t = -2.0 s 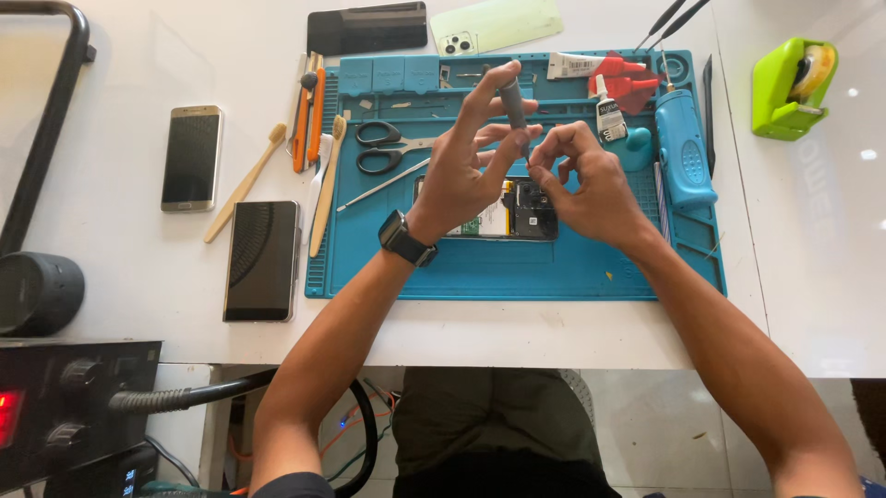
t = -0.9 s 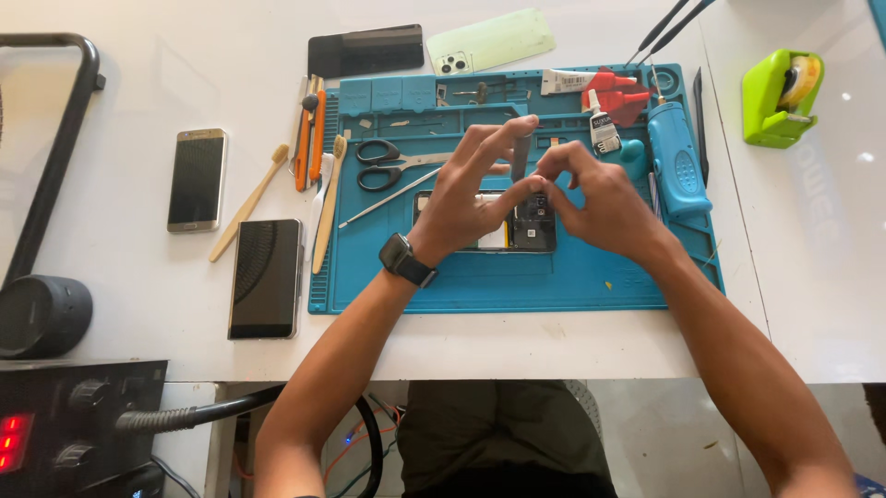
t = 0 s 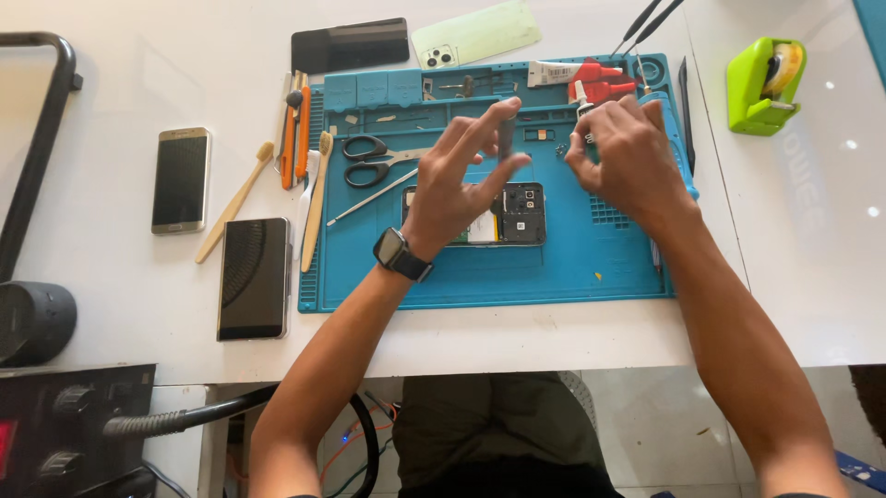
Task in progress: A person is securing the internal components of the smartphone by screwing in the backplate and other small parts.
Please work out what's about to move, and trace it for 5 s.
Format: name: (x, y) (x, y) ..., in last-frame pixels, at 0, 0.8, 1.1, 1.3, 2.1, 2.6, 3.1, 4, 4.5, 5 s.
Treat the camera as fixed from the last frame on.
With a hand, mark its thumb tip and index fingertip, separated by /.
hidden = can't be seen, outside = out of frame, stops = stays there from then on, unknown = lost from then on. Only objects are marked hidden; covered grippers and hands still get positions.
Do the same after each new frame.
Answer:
grey precision screwdriver: (505, 141) (513, 148) (485, 130) (479, 126) (484, 127) (496, 162) (503, 173) (513, 182) stops
left hand: (523, 161)/(510, 102) (523, 168)/(526, 106) (505, 155)/(467, 96) (501, 148)/(452, 93) (501, 151)/(457, 92) (509, 188)/(490, 120) (514, 200)/(505, 134) (507, 202)/(520, 151) (528, 213)/(521, 152) (519, 203)/(520, 146)
right hand: (576, 140)/(578, 139) (541, 175)/(551, 144) (537, 172)/(550, 154) (534, 171)/(547, 156) (532, 173)/(543, 156) (520, 218)/(504, 207) (525, 222)/(512, 196) (563, 156)/(572, 140) (559, 160)/(569, 149) (555, 169)/(556, 149)

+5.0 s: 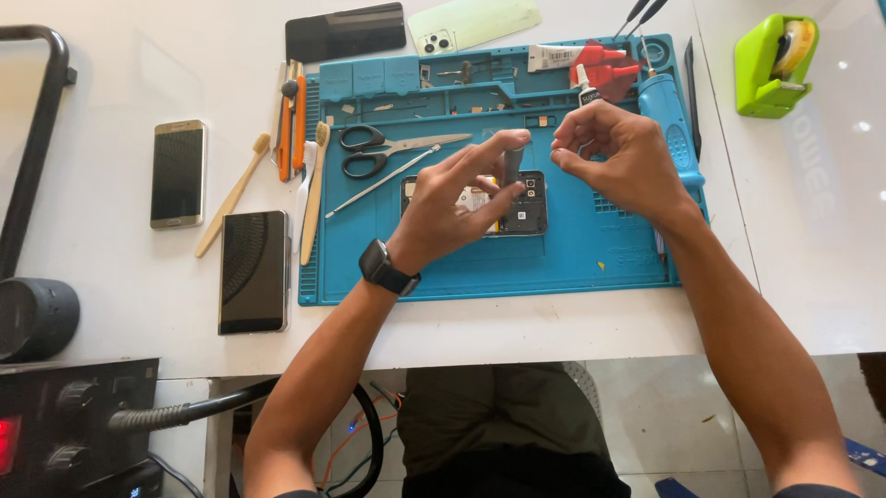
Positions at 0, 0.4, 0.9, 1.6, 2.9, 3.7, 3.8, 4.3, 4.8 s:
grey precision screwdriver: (511, 170) (512, 173) (513, 172) (493, 133) (518, 130) (523, 128) (532, 134) stops
left hand: (518, 192)/(518, 134) (520, 194)/(521, 141) (517, 198)/(521, 135) (514, 159)/(467, 94) (529, 156)/(512, 89) (535, 149)/(529, 96) (535, 163)/(539, 100) (538, 151)/(535, 83) (539, 157)/(541, 83)
right hand: (555, 156)/(556, 136) (554, 156)/(553, 140) (544, 169)/(544, 141) (531, 183)/(537, 142) (549, 186)/(534, 149) (560, 144)/(567, 131) (559, 140)/(568, 126) (573, 144)/(574, 142) (566, 168)/(568, 144)

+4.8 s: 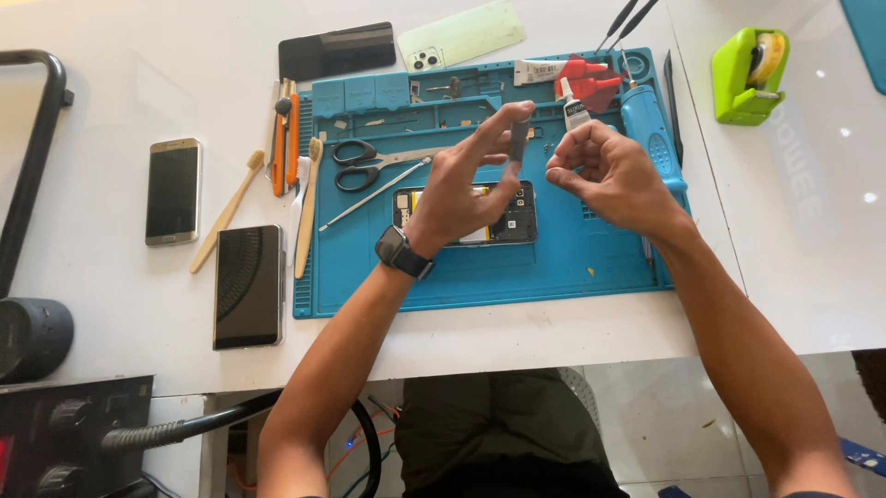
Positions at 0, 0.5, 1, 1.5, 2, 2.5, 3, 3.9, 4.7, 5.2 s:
grey precision screwdriver: (518, 142) (518, 144) (521, 146) (519, 142) (499, 143) (501, 143) (503, 138) (518, 134) (530, 142) (541, 147)
left hand: (526, 167)/(525, 97) (537, 180)/(528, 101) (526, 172)/(529, 104) (527, 173)/(524, 94) (523, 164)/(473, 98) (526, 165)/(470, 100) (526, 166)/(471, 99) (535, 163)/(510, 102) (540, 171)/(527, 103) (545, 177)/(549, 110)
right hand: (553, 177)/(555, 155) (551, 182)/(554, 157) (550, 191)/(559, 168) (551, 194)/(560, 169) (550, 191)/(557, 170) (548, 191)/(556, 171) (547, 190)/(554, 173) (545, 197)/(545, 176) (548, 192)/(545, 179) (547, 187)/(548, 171)

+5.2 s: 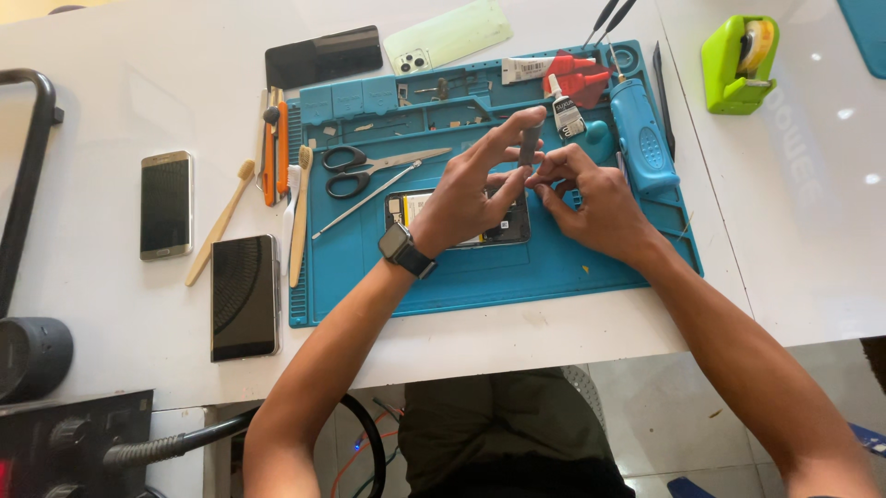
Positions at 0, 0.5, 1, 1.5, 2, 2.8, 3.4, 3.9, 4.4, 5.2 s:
grey precision screwdriver: (527, 147) (530, 145) (524, 145) (511, 138) (502, 134) (526, 171) (498, 139) (516, 159) (512, 158) (485, 132)
left hand: (534, 176)/(533, 109) (534, 174)/(535, 109) (537, 168)/(529, 112) (524, 166)/(505, 100) (515, 163)/(487, 97) (529, 186)/(541, 145) (510, 167)/(486, 104) (524, 182)/(517, 129) (520, 179)/(511, 127) (504, 157)/(463, 94)
right hand: (537, 186)/(537, 169) (536, 188)/(535, 170) (559, 159)/(561, 152) (544, 177)/(541, 169) (516, 245)/(518, 179) stops

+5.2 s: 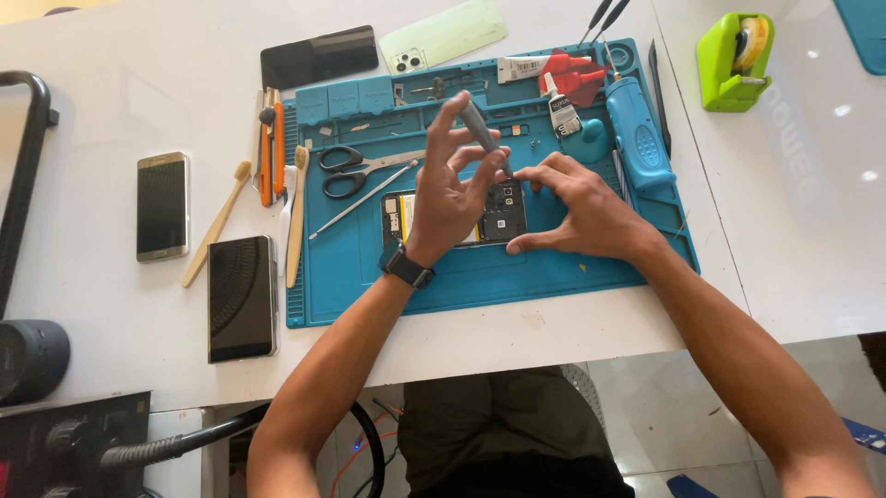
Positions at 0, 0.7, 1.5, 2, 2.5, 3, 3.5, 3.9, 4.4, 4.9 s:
grey precision screwdriver: (480, 131) (446, 172) (455, 203) (457, 210) (476, 224) (475, 221) (475, 216) (435, 200) (439, 176) (440, 179)
opened smartphone with exposed battery: (455, 217) (458, 215) (462, 225) (466, 202) (456, 185) (454, 189) (453, 185) (463, 213) stops
left hand: (500, 156)/(458, 93) (472, 208)/(461, 169) (465, 229)/(463, 203) (458, 222)/(463, 204) (470, 200)/(472, 206) (467, 199)/(471, 201) (466, 205)/(469, 201) (458, 220)/(461, 194) (463, 209)/(464, 177) (460, 213)/(455, 178)
right hand: (512, 251)/(511, 175) (511, 260)/(518, 174) (530, 204)/(521, 196) (547, 192)/(527, 178) (548, 214)/(514, 191) (551, 227)/(510, 187) (548, 225)/(515, 176) (529, 205)/(517, 186) (530, 203)/(529, 179) (528, 206)/(528, 169)

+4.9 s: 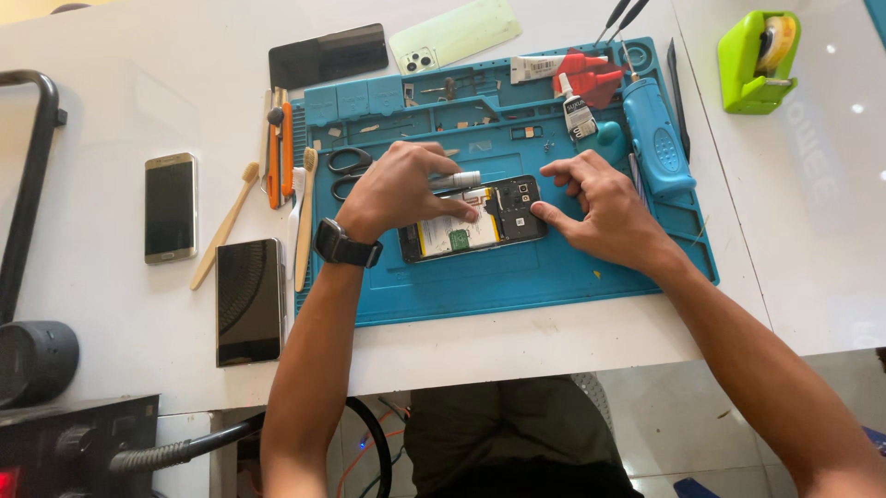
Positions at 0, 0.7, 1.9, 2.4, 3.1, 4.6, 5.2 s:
grey precision screwdriver: (451, 181) (478, 132) (516, 155) (551, 180) (513, 163) (468, 154) (451, 169)
left hand: (472, 216)/(467, 181) (502, 153)/(457, 91) (528, 175)/(517, 123) (537, 188)/(573, 170) (522, 181)/(515, 135) (490, 167)/(449, 111) (439, 181)/(447, 165)
right hand: (541, 210)/(541, 172) (564, 176)/(563, 157) (558, 184)/(554, 164) (550, 188)/(553, 173) (543, 206)/(542, 176) stops

